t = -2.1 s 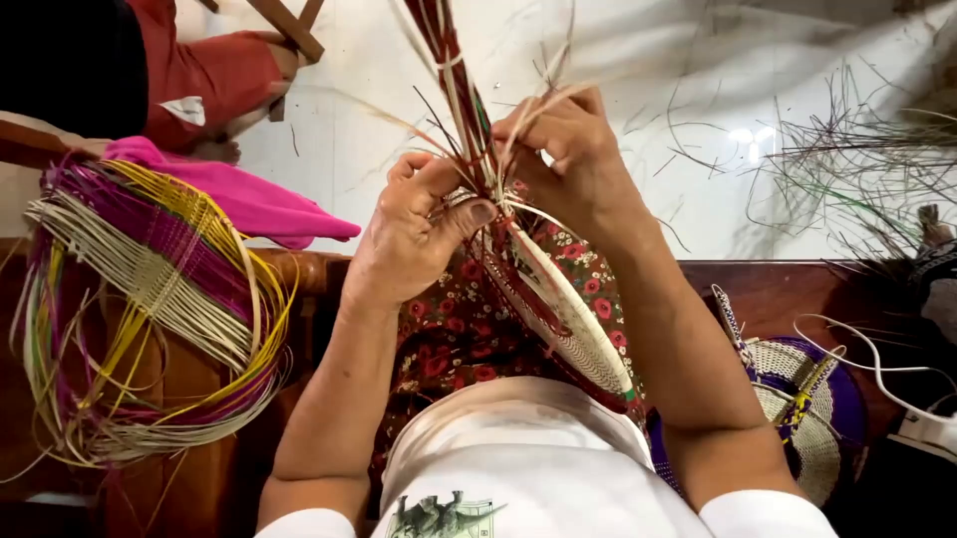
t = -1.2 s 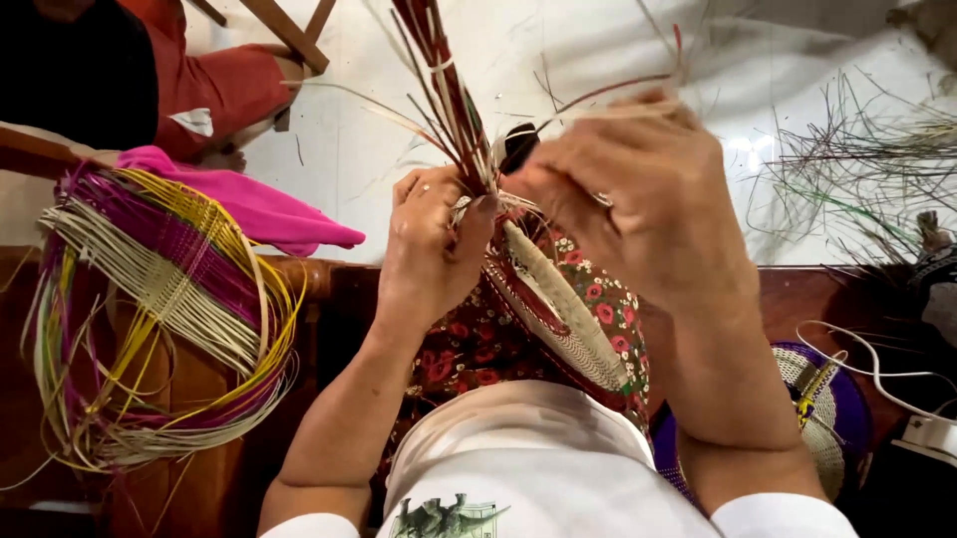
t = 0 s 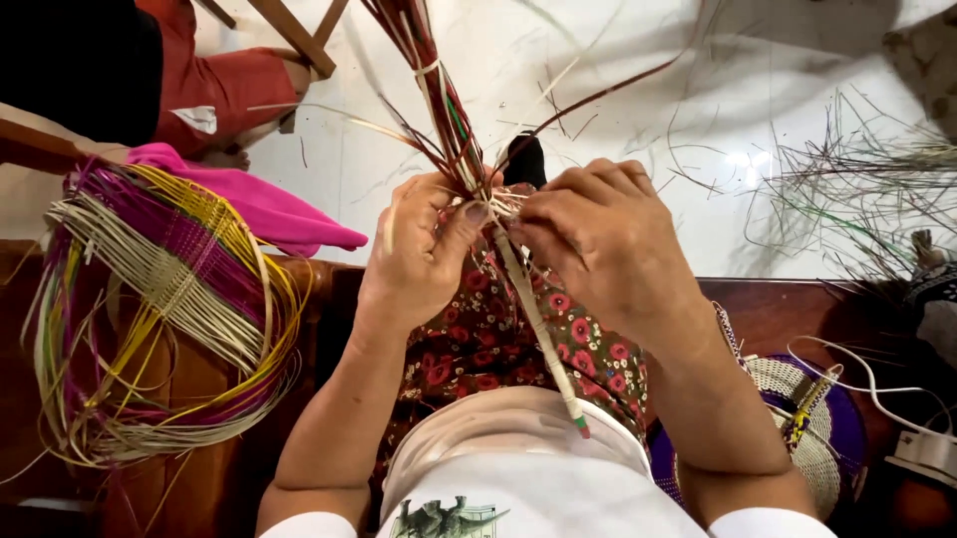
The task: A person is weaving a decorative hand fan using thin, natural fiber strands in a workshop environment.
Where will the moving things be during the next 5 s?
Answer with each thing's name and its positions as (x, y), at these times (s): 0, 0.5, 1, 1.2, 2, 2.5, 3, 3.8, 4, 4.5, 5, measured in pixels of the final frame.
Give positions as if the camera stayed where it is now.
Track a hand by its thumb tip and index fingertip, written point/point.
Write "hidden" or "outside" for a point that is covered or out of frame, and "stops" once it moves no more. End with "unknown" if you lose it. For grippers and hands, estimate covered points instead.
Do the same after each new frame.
red and cream woven hand fan: (513, 269) (520, 259) (499, 262) (496, 263) (501, 271) (484, 273) (494, 276) (478, 275) (491, 271) (491, 276) (499, 280)
left hand: (484, 205)/(495, 191) (490, 200)/(487, 217) (485, 188)/(509, 158) (481, 194)/(502, 174) (497, 191)/(508, 188) (490, 182)/(501, 180) (504, 194)/(509, 192) (490, 174)/(514, 166) (499, 177)/(511, 175) (500, 187)/(515, 181) (498, 201)/(513, 200)
right hand: (510, 232)/(524, 217) (528, 174)/(506, 150) (526, 206)/(522, 171) (534, 197)/(524, 196) (499, 185)/(505, 159) (493, 270)/(484, 262) (494, 180)/(494, 181) (488, 225)/(483, 232) (519, 225)/(504, 225) (500, 218)/(497, 207) (524, 156)/(539, 161)

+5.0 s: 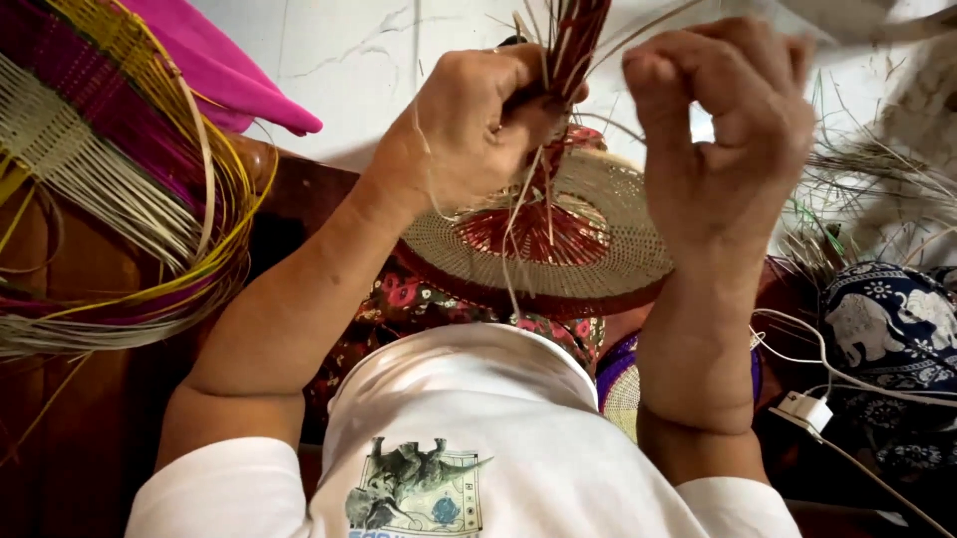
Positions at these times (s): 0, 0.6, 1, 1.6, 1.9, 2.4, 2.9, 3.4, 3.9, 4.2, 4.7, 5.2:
red and cream woven hand fan: (535, 209) (545, 209) (551, 212) (543, 212) (543, 212) (546, 214) (525, 214) (546, 209) (542, 209) (544, 214) (518, 219) (571, 192)
left hand: (551, 109)/(569, 112) (540, 103)/(551, 100) (549, 104)/(576, 110) (555, 98)/(578, 105) (564, 102)/(583, 104) (559, 99)/(558, 123) (566, 96)/(577, 101) (547, 115)/(567, 122) (549, 111)/(570, 107) (553, 114)/(547, 128) (561, 103)/(569, 103) (564, 94)/(587, 77)
right hand: (634, 52)/(632, 66) (624, 56)/(620, 59) (629, 51)/(622, 54) (589, 94)/(585, 90) (609, 76)/(605, 64) (581, 84)/(591, 79) (558, 240)/(544, 252) (574, 86)/(579, 88) (595, 86)/(610, 81) (586, 92)/(591, 49) (549, 225)/(535, 234) (614, 103)/(620, 22)

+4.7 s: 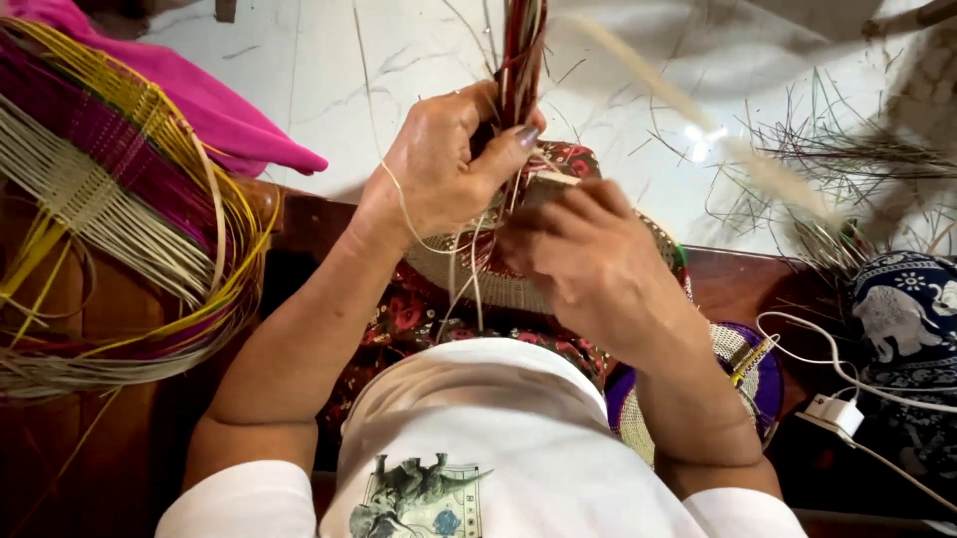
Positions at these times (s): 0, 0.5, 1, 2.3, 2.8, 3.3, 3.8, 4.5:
red and cream woven hand fan: (493, 239) (535, 210) (541, 216) (556, 217) (546, 206) (551, 210) (544, 226) (552, 224)
left hand: (523, 131)/(533, 130) (519, 124)/(538, 108) (518, 121)/(553, 108) (547, 125)/(571, 116) (532, 114)/(555, 102) (532, 115)/(561, 96) (556, 129)/(565, 116) (546, 130)/(556, 122)
right hand: (523, 243)/(509, 251) (568, 128)/(561, 58) (580, 78)/(588, 90) (573, 170)/(581, 171) (656, 93)/(621, 114) (555, 100)/(561, 87) (541, 211)/(528, 205) (546, 156)/(559, 141)

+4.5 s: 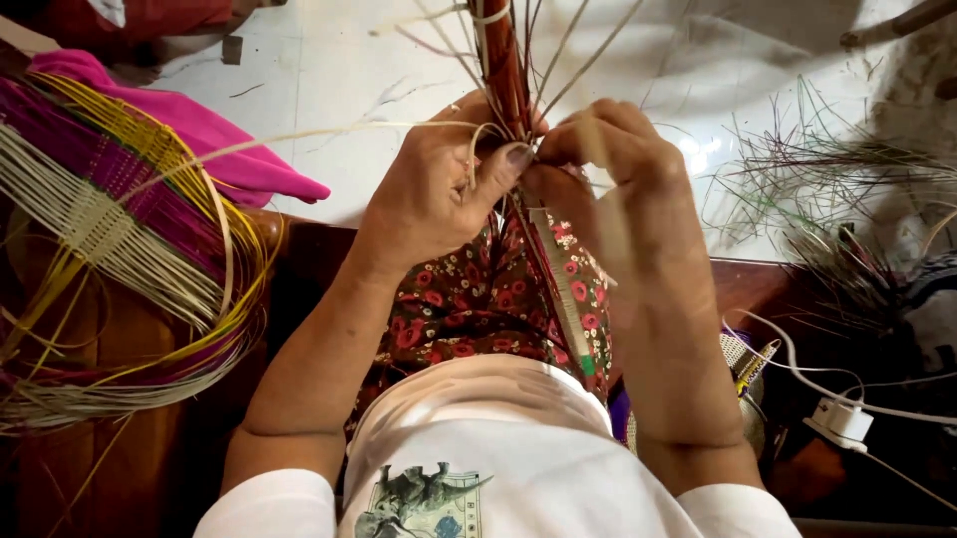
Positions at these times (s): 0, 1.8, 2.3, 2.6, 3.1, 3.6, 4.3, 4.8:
red and cream woven hand fan: (538, 236) (499, 237) (498, 236) (495, 235) (508, 237) (507, 234) (501, 234) (516, 236)
left hand: (526, 149)/(536, 142) (456, 109)/(466, 120) (510, 144)/(502, 156) (511, 142)/(526, 131) (524, 151)/(527, 160) (500, 149)/(508, 146) (519, 148)/(525, 137) (525, 149)/(545, 139)
right hand: (530, 173)/(541, 159) (503, 156)/(509, 151) (538, 206)/(535, 190) (511, 170)/(526, 153) (525, 88)/(533, 81) (517, 170)/(526, 149) (525, 239)/(507, 233) (533, 196)/(549, 189)

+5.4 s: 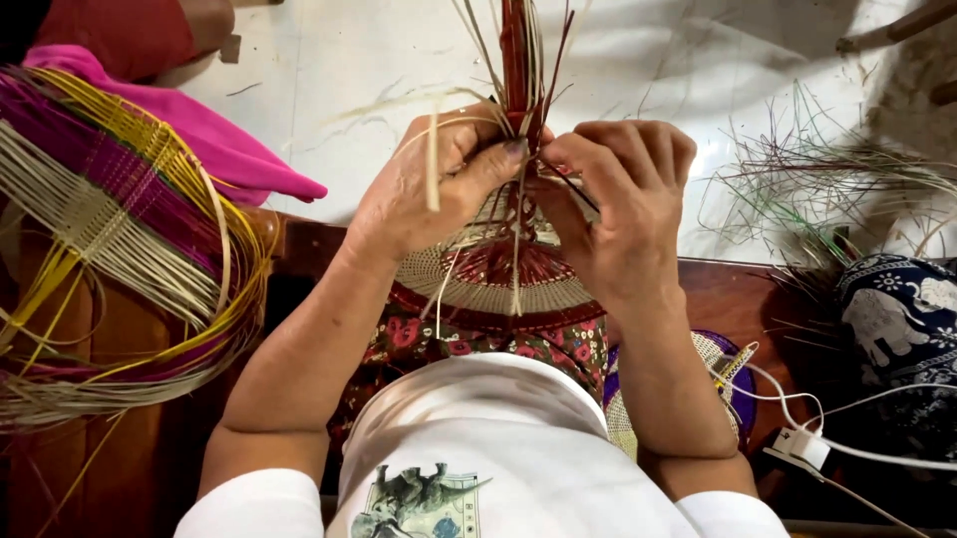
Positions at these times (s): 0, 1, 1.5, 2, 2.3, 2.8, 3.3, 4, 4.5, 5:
left hand: (527, 147)/(544, 152) (521, 162)/(535, 165) (514, 165)/(529, 160) (501, 185)/(517, 177) (515, 170)/(503, 183) (510, 170)/(524, 150) (527, 177)/(525, 160) (522, 156)/(537, 148) (516, 177)/(527, 147) (495, 130)/(513, 93)
right hand: (528, 172)/(548, 155) (547, 116)/(564, 118) (554, 144)/(541, 115) (521, 168)/(513, 136) (537, 134)/(540, 135) (566, 130)/(561, 120) (529, 128)/(547, 112) (545, 230)/(539, 242) (549, 187)/(533, 176) (562, 134)/(546, 101)

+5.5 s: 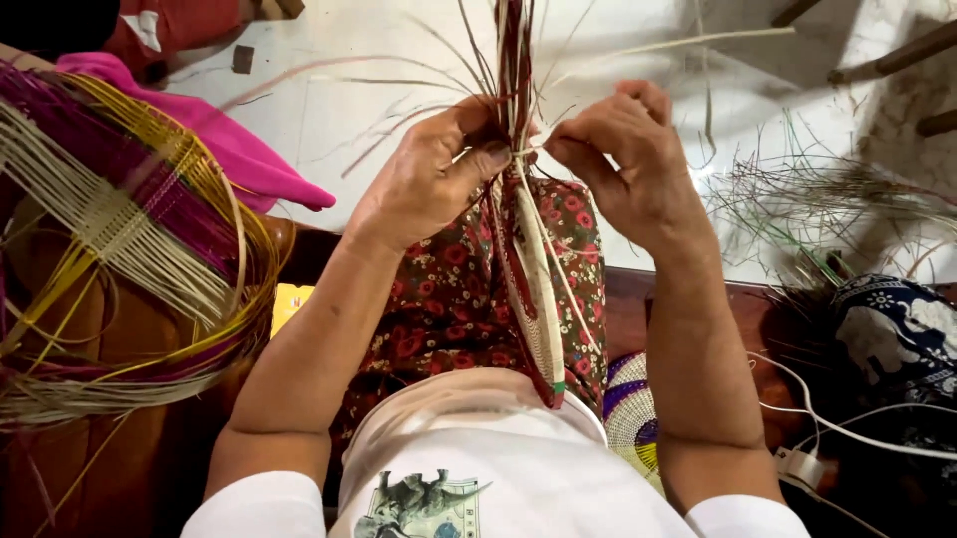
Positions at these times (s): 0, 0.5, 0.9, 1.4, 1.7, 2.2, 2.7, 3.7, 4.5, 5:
red and cream woven hand fan: (520, 242) (526, 243) (525, 242) (525, 243) (524, 244) (511, 244) (528, 244) (522, 246) (508, 221) (499, 257)
left hand: (512, 152)/(536, 127) (521, 155)/(539, 140) (514, 157)/(529, 146) (511, 153)/(522, 166) (522, 156)/(531, 160) (525, 151)/(533, 143) (529, 153)/(526, 153) (489, 174)/(515, 164) (490, 126)/(511, 110) (488, 176)/(515, 135)
right hand: (547, 145)/(557, 151) (586, 131)/(583, 112) (528, 138)/(539, 136) (524, 129)/(550, 130) (543, 132)/(557, 140) (534, 253)/(522, 255) (539, 185)/(543, 189) (552, 138)/(553, 98) (563, 219)/(544, 192) (531, 173)/(541, 170)

